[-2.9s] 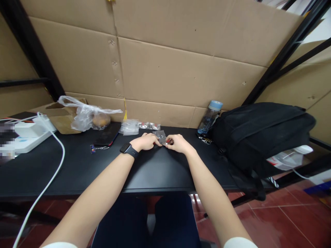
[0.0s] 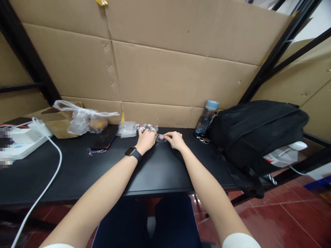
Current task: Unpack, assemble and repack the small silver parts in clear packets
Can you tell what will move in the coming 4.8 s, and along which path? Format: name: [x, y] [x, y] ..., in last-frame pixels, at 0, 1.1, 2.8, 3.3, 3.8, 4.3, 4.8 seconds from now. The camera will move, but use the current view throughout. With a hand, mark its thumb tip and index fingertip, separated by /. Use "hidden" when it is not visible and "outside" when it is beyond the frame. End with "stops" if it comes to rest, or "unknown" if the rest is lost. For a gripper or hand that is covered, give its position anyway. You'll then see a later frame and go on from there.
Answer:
clear plastic packet: [161, 138] [164, 134] [163, 128] stops
left hand: [156, 136]/[156, 138] [147, 133]/[150, 132] unknown
right hand: [165, 137]/[163, 137] [168, 133]/[167, 130] [183, 138]/[182, 135] [179, 140]/[179, 137] [174, 148]/[172, 141] stops

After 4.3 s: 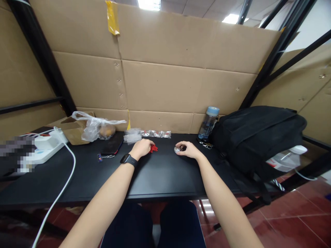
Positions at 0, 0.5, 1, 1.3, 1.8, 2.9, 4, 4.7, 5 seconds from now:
small silver disc: [177, 149] [178, 148] [177, 148] [178, 147] [169, 140] [168, 142] [168, 156] stops
small silver disc: hidden hidden hidden hidden hidden hidden [176, 148] [177, 148] [172, 142]
left hand: [149, 145]/[154, 145] [148, 145]/[150, 146] [150, 144]/[149, 145] [150, 144]/[149, 145] [165, 142]/[166, 141] [166, 144]/[166, 143] [155, 147]/[162, 146] [155, 148]/[155, 151] [162, 144]/[163, 144]
right hand: [178, 153]/[176, 147] [178, 153]/[176, 146] [178, 152]/[177, 146] [178, 151]/[177, 145] [170, 145]/[171, 137] [167, 147]/[169, 144] [171, 151]/[172, 149] [178, 151]/[177, 147] [173, 147]/[173, 141]

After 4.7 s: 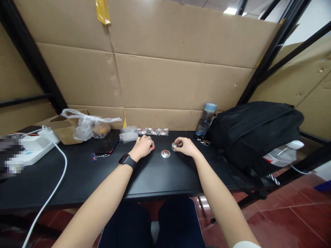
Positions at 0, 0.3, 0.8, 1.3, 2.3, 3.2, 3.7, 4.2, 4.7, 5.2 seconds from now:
small silver disc: [165, 154] [165, 154] [165, 154] [165, 154] [165, 154] [164, 142] [164, 146] stops
small silver disc: [175, 145] [169, 139] [165, 140] [165, 139] [165, 146] [165, 141] [164, 144] stops
left hand: [153, 146]/[153, 149] [159, 142]/[160, 141] [163, 141]/[163, 141] [163, 140]/[163, 141] [164, 146]/[164, 146] [163, 140]/[162, 141] [162, 144]/[162, 144] [162, 143]/[162, 144] [157, 149]/[157, 145] [131, 140]/[132, 136]
right hand: [175, 149]/[175, 144] [170, 145]/[171, 138] [165, 145]/[166, 139] [164, 146]/[166, 140] [166, 144]/[166, 146] [166, 141]/[167, 141] [165, 145]/[163, 139] [165, 143]/[164, 139] [163, 150]/[162, 141] [164, 152]/[162, 143]

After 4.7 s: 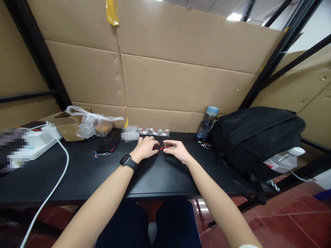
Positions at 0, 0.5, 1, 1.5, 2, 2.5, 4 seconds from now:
clear plastic packet: hidden [133, 131] [132, 128] [168, 145] [168, 146] [166, 146] [165, 148]
small silver disc: [165, 147] [165, 148] [168, 146] [182, 140] [182, 141] [178, 149] [169, 146]
small silver disc: [167, 146] [167, 147] [169, 146] [183, 140] [182, 141] [179, 149] [170, 145]
left hand: [158, 149]/[158, 145] [132, 140]/[133, 135] [126, 129]/[129, 127] [162, 147]/[166, 145] [164, 151]/[166, 152] [163, 154]/[167, 154] [162, 155]/[169, 142]
right hand: [164, 151]/[164, 141] [165, 152]/[163, 144] [168, 149]/[168, 138] [178, 143]/[179, 137] [177, 145]/[177, 138] [172, 156]/[173, 152] [167, 150]/[169, 145]

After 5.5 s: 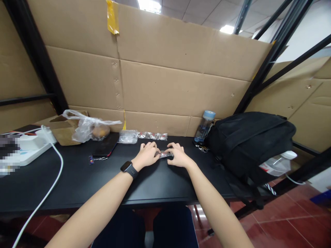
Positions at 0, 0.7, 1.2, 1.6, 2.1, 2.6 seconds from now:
clear plastic packet: [164, 154] [163, 147] [168, 140] [171, 137] stops
left hand: [160, 155]/[160, 155] [159, 148]/[160, 150] [157, 151]/[159, 147] [159, 153]/[162, 150] [157, 153]/[161, 152] [156, 152]/[160, 153]
right hand: [168, 159]/[165, 155] [167, 152]/[167, 147] unknown

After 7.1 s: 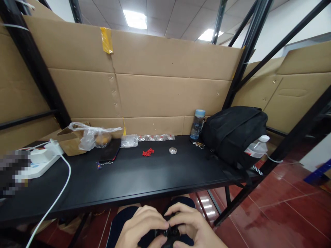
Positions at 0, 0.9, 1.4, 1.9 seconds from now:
small black earbud case: [170, 236] outside [175, 172] [192, 137]
left hand: [164, 236]/[167, 230] outside/[166, 242] [148, 196]/[152, 186] [149, 148]/[151, 146]
right hand: outside/[167, 228] outside/[167, 230] [182, 175]/[178, 171] [196, 140]/[193, 140]

